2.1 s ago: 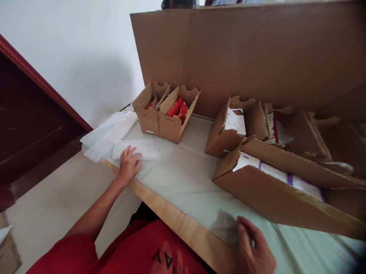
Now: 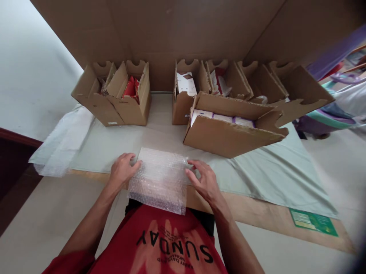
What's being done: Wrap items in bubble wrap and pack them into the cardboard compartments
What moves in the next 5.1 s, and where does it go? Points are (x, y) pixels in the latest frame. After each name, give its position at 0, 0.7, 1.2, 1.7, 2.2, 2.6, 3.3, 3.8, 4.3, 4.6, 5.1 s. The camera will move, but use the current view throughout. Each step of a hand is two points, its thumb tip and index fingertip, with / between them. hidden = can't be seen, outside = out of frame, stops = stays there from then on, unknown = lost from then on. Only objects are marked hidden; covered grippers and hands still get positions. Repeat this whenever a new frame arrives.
bubble wrap sheet: (160, 180) (159, 170) (163, 166) (160, 168) (159, 167) (157, 163) (163, 166) (164, 166) (162, 166) (160, 168) (185, 169)
left hand: (138, 161)/(136, 160) (139, 154)/(136, 150) (158, 164)/(160, 153) (158, 159)/(158, 148) (148, 168)/(149, 153) (151, 190)/(156, 173) (139, 167)/(138, 170) (140, 162)/(140, 163) (140, 162)/(139, 165) (140, 163)/(136, 164) (153, 152)/(152, 152)
right hand: (186, 168)/(185, 162) (187, 156)/(183, 148) (169, 165)/(169, 154) (168, 158)/(166, 148) (178, 170)/(176, 160) (175, 185)/(169, 184) (185, 176)/(187, 166) (185, 169)/(188, 159) (183, 161)/(182, 158) (184, 165)/(185, 167) (221, 164)/(220, 162)

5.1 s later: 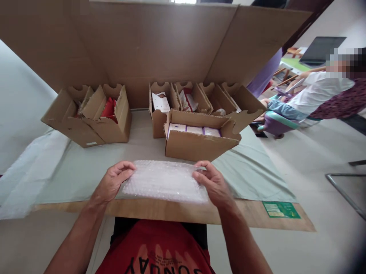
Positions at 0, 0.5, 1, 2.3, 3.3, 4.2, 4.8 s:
bubble wrap sheet: (165, 181) (209, 125) (199, 128) (197, 129) (186, 158) (124, 151) (135, 117)
cardboard bin with white and purple boxes: (199, 139) (199, 139) (199, 139) (199, 139) (193, 164) (127, 152) (136, 124)
left hand: (133, 169)/(133, 168) (178, 111)/(181, 115) (173, 124)/(175, 127) (174, 146)/(164, 129) (161, 182)/(150, 156) (127, 183)/(102, 170) (148, 157)/(133, 146)
right hand: (194, 171)/(194, 169) (236, 118)/(227, 123) (223, 121)/(219, 125) (224, 150)/(227, 137) (215, 175)/(218, 165) (147, 154)/(148, 139) (150, 155)/(148, 150)

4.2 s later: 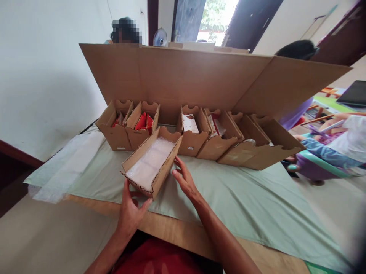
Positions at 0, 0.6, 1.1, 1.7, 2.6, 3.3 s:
bubble wrap sheet: (151, 163) (164, 134) (170, 124) stops
cardboard bin with white and purple boxes: (153, 164) (163, 139) (169, 131) stops
left hand: (148, 196)/(128, 177) (171, 173)/(157, 160) (173, 167)/(167, 155) (159, 167)/(161, 164) stops
right hand: (173, 171)/(173, 156) (172, 172)/(170, 166) (170, 176)/(167, 174) (163, 156)/(161, 151) (195, 139)/(192, 137) (174, 134)/(173, 125)

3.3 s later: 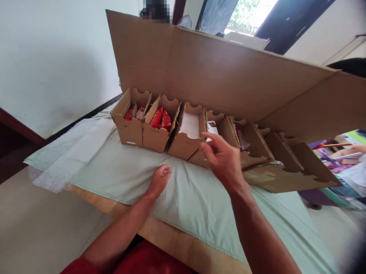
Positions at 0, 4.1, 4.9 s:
bubble wrap sheet: hidden (111, 158) (160, 189)
left hand: (170, 173)/(171, 168) (121, 171)/(123, 173) (162, 188)/(161, 180)
right hand: (200, 144)/(200, 132) (217, 222)/(213, 214) (247, 218)/(239, 212)

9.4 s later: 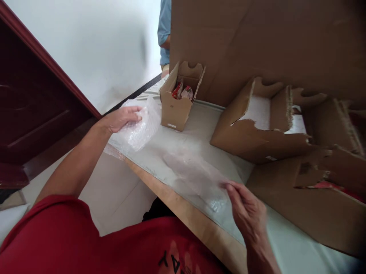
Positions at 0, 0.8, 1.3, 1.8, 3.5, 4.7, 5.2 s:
bubble wrap sheet: (194, 175) (222, 200) (224, 197) (224, 197) hidden (224, 194) (223, 197)
bubble wrap sheet: (139, 126) (144, 130) (160, 139) (179, 144) stops
bubble wrap sheet: hidden hidden (120, 131) (125, 127) (126, 130) (171, 137) (161, 148)
left hand: (142, 117)/(146, 111) (142, 134)/(141, 132) (169, 145)/(169, 143) (134, 138)/(133, 138) (111, 128)/(108, 128) (193, 161)/(187, 153) (125, 145)/(126, 141)
right hand: (228, 185)/(222, 183) (256, 198)/(249, 197) (249, 198)/(246, 196) (247, 198)/(244, 196) unknown

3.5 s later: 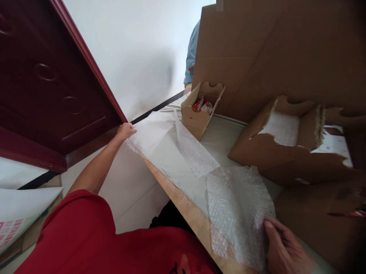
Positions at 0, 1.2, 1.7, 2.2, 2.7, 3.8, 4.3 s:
bubble wrap sheet: hidden (241, 213) (239, 215) (248, 240) (249, 244) (261, 262) (250, 253)
bubble wrap sheet: (149, 135) (187, 144) (177, 154) stops
bubble wrap sheet: hidden (143, 131) (148, 130) (153, 130) (174, 123) (291, 272) (280, 261)
left hand: (137, 132)/(134, 131) (206, 167)/(201, 160) (146, 147)/(147, 145) (144, 134)/(140, 137) (158, 145)/(160, 143) (242, 205)/(253, 190) (231, 200)/(239, 188)

